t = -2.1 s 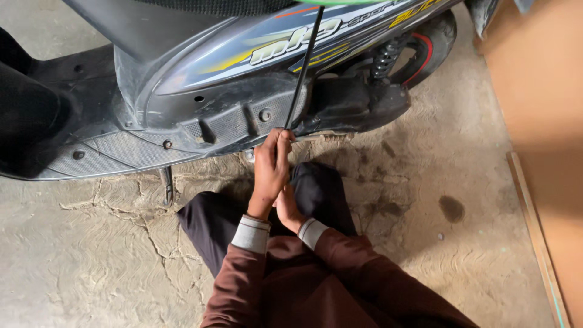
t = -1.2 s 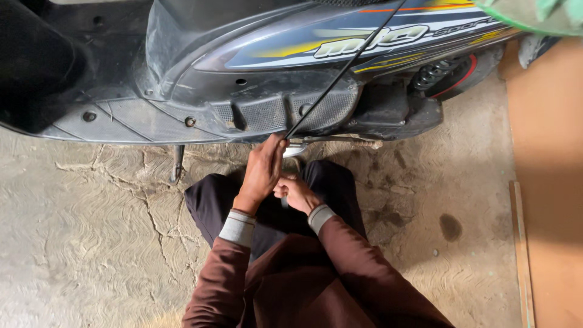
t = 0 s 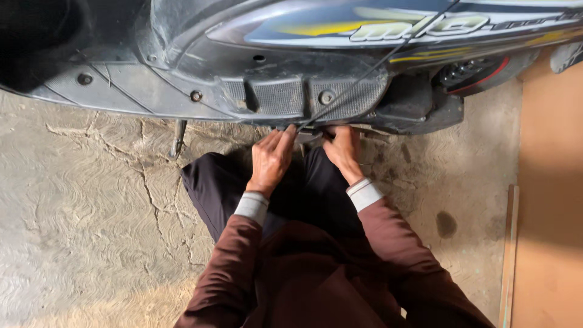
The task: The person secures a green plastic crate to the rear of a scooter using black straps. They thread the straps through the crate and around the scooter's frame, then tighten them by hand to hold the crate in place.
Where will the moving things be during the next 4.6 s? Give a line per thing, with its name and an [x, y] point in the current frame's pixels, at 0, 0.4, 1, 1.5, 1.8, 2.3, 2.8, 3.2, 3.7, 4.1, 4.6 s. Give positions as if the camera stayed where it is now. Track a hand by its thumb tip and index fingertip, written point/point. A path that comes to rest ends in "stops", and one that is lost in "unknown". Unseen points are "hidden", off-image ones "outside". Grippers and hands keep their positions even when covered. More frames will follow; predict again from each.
black rubber strap: [308, 124] [304, 122] [311, 128] [315, 127] [312, 127] [312, 129] [308, 128] [310, 129] [317, 130] [318, 127] [320, 126]
left hand: [293, 135]/[295, 125] [295, 134]/[296, 123] [301, 137]/[298, 129] [306, 142]/[303, 127] [290, 158]/[286, 138] [292, 151]/[294, 137] [291, 148]/[294, 135] [292, 148]/[294, 137] [296, 150]/[295, 142] stops
right hand: [317, 129]/[318, 122] [283, 134]/[286, 135] [330, 140]/[330, 145] [333, 134]/[327, 136] [300, 162]/[302, 153] [292, 182]/[290, 171] [297, 222]/[296, 219] [296, 153]/[294, 139] [291, 148]/[291, 138] [286, 136]/[286, 133] [288, 139]/[283, 132]

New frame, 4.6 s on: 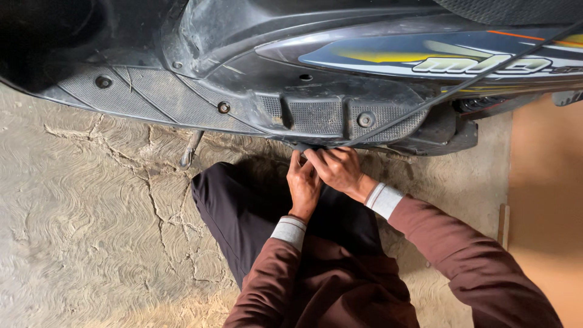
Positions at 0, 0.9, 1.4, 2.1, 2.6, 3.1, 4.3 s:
black rubber strap: [346, 144] [343, 148] [350, 149] [349, 153] [347, 156] [337, 156] [334, 158]
left hand: [322, 165]/[320, 158] [320, 166]/[318, 154] [325, 170]/[313, 161] [314, 166]/[316, 164] [307, 166]/[311, 173] [247, 186]/[248, 181] [256, 169]/[263, 176]
right hand: [314, 156]/[310, 149] [327, 171]/[318, 146] [309, 168]/[315, 163] [322, 170]/[308, 165] [320, 182]/[305, 160] [315, 187]/[313, 155] [328, 178]/[329, 162]

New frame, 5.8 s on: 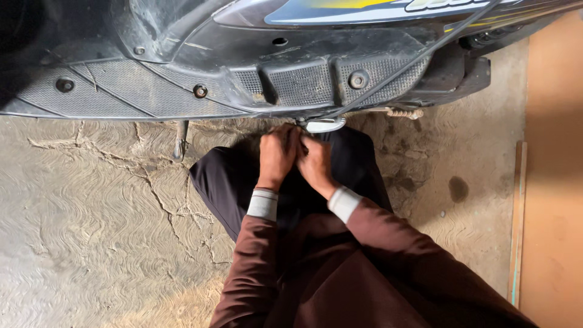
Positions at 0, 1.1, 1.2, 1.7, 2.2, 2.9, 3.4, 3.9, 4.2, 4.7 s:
left hand: [298, 128]/[295, 128] [305, 129]/[306, 132] [304, 127]/[305, 128] [289, 125]/[288, 121] [300, 132]/[300, 131] [308, 165]/[310, 152] [303, 142]/[298, 146] [313, 148]/[309, 141] [309, 141]/[304, 138] [309, 120]/[300, 119]
right hand: [295, 139]/[297, 140] [326, 116]/[326, 114] [326, 114]/[326, 112] [309, 122]/[322, 129] [293, 154]/[288, 138] [320, 173]/[315, 174] [324, 115]/[332, 113] [317, 128]/[310, 117] [316, 144]/[309, 122] [312, 130]/[316, 122]

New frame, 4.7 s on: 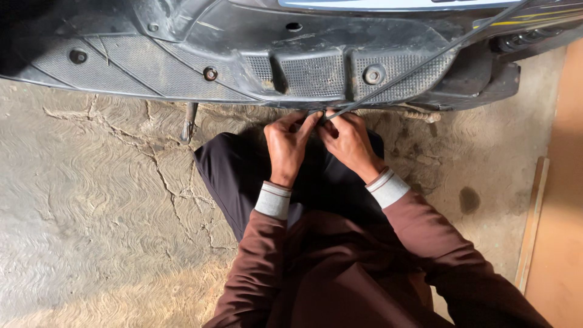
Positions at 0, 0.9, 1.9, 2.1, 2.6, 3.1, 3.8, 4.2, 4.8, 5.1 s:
black rubber strap: [335, 115] [334, 123] [334, 122] [327, 119] [359, 133] hidden hidden hidden hidden hidden
left hand: [317, 115]/[309, 113] [327, 130]/[326, 115] [282, 139]/[279, 126] [275, 166]/[281, 149] [316, 180]/[318, 174] [400, 109]/[386, 80] [548, 238]/[512, 239] unknown
right hand: [320, 125]/[325, 117] [334, 143]/[334, 139] [288, 145]/[293, 137] [300, 135]/[301, 129] [370, 178]/[370, 166] [392, 211]/[406, 171] outside outside outside outside

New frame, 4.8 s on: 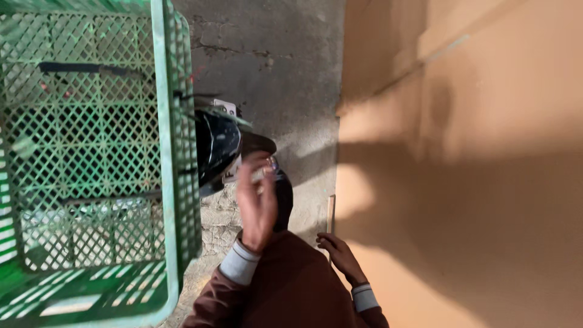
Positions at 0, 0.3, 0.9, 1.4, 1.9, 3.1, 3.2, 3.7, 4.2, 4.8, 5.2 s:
black rubber strap: [91, 69] [91, 69] [91, 69] [91, 69] [91, 69] [91, 69] [91, 69] [90, 99] [106, 91] [81, 91] [86, 85]
left hand: [265, 173]/[263, 162] [225, 122]/[203, 118] [241, 44]/[245, 43] outside outside/[91, 1] [114, 102]/[118, 108] [78, 100]/[84, 110] [104, 112]/[104, 118] [125, 112]/[127, 116] [123, 85]/[121, 94] [94, 100]/[87, 106]
right hand: [323, 238]/[318, 233] [345, 168]/[340, 167] [319, 29]/[311, 31] outside outside [94, 81]/[92, 90] [100, 82]/[100, 90] [92, 85]/[94, 94] [90, 139]/[79, 148] [89, 116]/[93, 119] [105, 108]/[109, 110]

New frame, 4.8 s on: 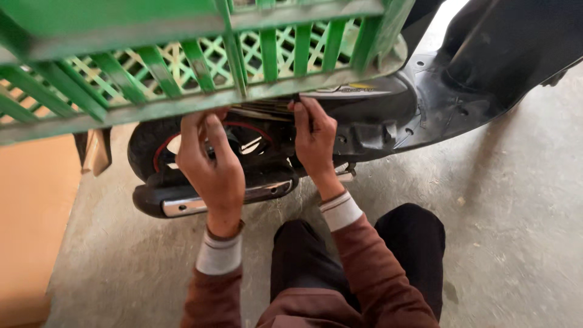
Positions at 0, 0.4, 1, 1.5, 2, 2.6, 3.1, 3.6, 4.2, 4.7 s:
black rubber strap: [297, 102] [295, 118] [299, 157] [283, 158] [285, 163] [301, 164] [300, 173] [299, 177] [310, 173] [305, 170]
left hand: [216, 117]/[222, 105] [280, 102]/[294, 99] [287, 126]/[298, 136] [308, 157]/[315, 156] [311, 165]/[316, 166] [325, 168]/[329, 169] [329, 170]/[331, 171] [328, 171]/[329, 173] [335, 169]/[337, 169] [326, 168]/[330, 169]
right hand: [299, 100]/[296, 100] [298, 136]/[294, 136] [356, 187]/[349, 184] [367, 176]/[365, 176] [356, 170]/[351, 164] [341, 185]/[334, 189] [367, 179]/[365, 186] [352, 165]/[346, 166] [296, 190]/[297, 185] [351, 181]/[347, 182]

